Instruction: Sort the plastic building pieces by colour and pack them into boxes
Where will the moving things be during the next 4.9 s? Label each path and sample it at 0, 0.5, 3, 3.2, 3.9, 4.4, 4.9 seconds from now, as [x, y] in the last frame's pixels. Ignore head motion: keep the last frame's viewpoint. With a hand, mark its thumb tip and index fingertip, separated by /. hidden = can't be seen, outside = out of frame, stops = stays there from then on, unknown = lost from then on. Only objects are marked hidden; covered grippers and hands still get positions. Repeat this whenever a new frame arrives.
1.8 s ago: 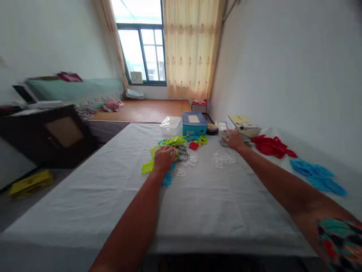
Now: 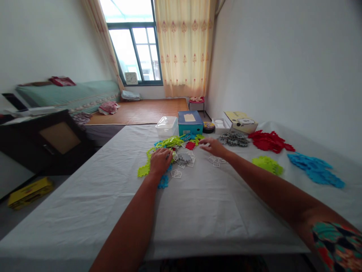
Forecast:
grey plastic gear: hidden hidden [182, 162] [183, 162] [189, 159] [222, 132] hidden
left hand: [173, 153]/[173, 155] [173, 153]/[173, 154] [172, 152]/[172, 154] [171, 153]/[172, 154] [171, 152]/[172, 154] [172, 152]/[172, 154] [160, 147]/[161, 148]
right hand: [203, 147]/[201, 143] [196, 152]/[193, 151] unknown

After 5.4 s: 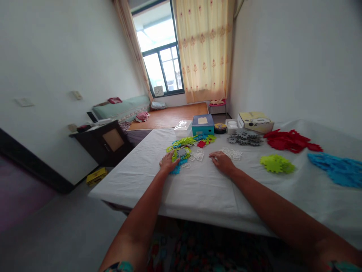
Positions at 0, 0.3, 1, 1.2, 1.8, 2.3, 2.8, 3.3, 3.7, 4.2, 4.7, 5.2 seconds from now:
white square frame piece: hidden hidden hidden hidden [199, 155] [207, 149] hidden hidden hidden hidden hidden hidden
left hand: [179, 158]/[174, 151] [185, 164]/[188, 159] [185, 155]/[185, 153] [192, 159]/[193, 153] [188, 153]/[189, 150] stops
right hand: [213, 159]/[209, 158] [211, 161]/[206, 160] [209, 162]/[205, 161] [205, 158]/[202, 156] [199, 156]/[199, 157] [207, 148]/[206, 149] [204, 164]/[203, 161] [205, 152]/[203, 147] [202, 155]/[201, 156] [203, 159]/[203, 156] [207, 153]/[207, 151] [207, 155]/[209, 153]

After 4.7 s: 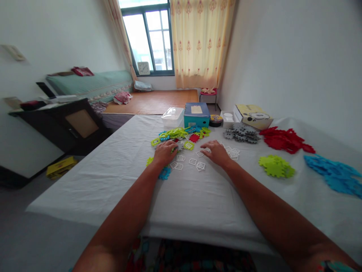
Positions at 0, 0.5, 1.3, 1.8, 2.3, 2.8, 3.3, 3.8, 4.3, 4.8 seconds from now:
white square frame piece: [193, 161] [193, 161] [193, 161] [194, 161] [216, 146] hidden hidden hidden hidden hidden
white square frame piece: [181, 158] [181, 158] [181, 158] [181, 158] [181, 158] [181, 158] [181, 158] [181, 158] [191, 160] [194, 163]
right hand: [202, 151]/[202, 149] [201, 154]/[203, 151] [202, 157]/[203, 156] [192, 164]/[192, 159] [213, 142]/[213, 144] [205, 154]/[205, 152] [203, 166]/[200, 161] [193, 158]/[189, 152] [192, 165]/[189, 159] [206, 148]/[205, 147]

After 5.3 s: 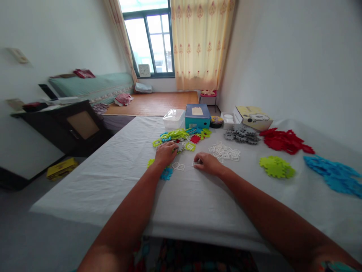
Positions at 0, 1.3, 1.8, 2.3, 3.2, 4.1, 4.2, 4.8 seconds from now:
white square frame piece: [180, 167] [193, 165] [196, 167] [202, 156] hidden hidden hidden hidden
lime green square plate: [190, 147] [190, 147] [190, 147] [190, 147] [196, 159] [195, 158] [195, 158] [245, 144]
right hand: [195, 167]/[195, 163] [192, 169]/[191, 164] [205, 152]/[205, 152] [202, 158]/[202, 156] [195, 165]/[193, 154] [196, 163]/[194, 153] [195, 163]/[194, 154] [239, 146]/[242, 143]

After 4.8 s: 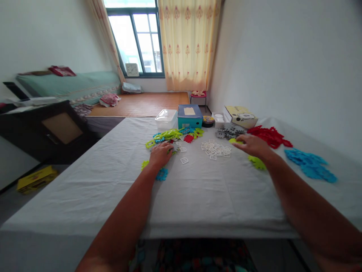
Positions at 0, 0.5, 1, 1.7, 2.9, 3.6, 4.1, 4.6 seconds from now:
grey plastic gear: [176, 146] [176, 146] [176, 146] [176, 146] [166, 146] [209, 134] [222, 133] hidden
lime green square plate: [235, 141] [251, 150] stops
left hand: [172, 151]/[174, 149] [172, 151]/[174, 149] [171, 151]/[173, 148] [161, 149]/[166, 146] [168, 151]/[166, 143] [175, 148]/[177, 143] [172, 148]/[177, 146] [160, 143]/[164, 140]
right hand: [231, 143]/[233, 140] [211, 155]/[210, 155] [185, 162]/[186, 157] [185, 158]/[183, 154] [191, 153]/[186, 149] [211, 134]/[210, 132] [227, 139]/[221, 136] [227, 136]/[225, 130]

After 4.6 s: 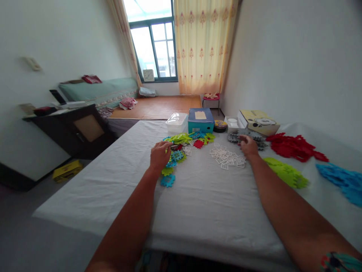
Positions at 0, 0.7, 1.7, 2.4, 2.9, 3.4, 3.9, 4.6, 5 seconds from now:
blue plastic gear: [177, 156] [182, 152] [345, 177] stops
lime green plastic gear: hidden hidden hidden [167, 155] [176, 154] [229, 153] [247, 158] [274, 165] [274, 165]
blue plastic gear: [171, 163] [171, 163] [171, 163] [171, 163] [171, 163] [171, 163] [171, 163] [178, 159] [206, 166]
left hand: [169, 148]/[173, 144] [183, 159]/[184, 147] [174, 148]/[176, 145] [164, 151]/[163, 151] [177, 162]/[180, 150] [190, 161]/[192, 153] [161, 149]/[163, 146] [180, 166]/[182, 155] [197, 174]/[199, 162]
right hand: [242, 143]/[239, 136] [209, 146]/[206, 144] outside [208, 171]/[203, 171] [209, 169]/[204, 166] [234, 151]/[231, 147] [255, 149]/[253, 144] [224, 160]/[220, 157] [211, 167]/[207, 163]

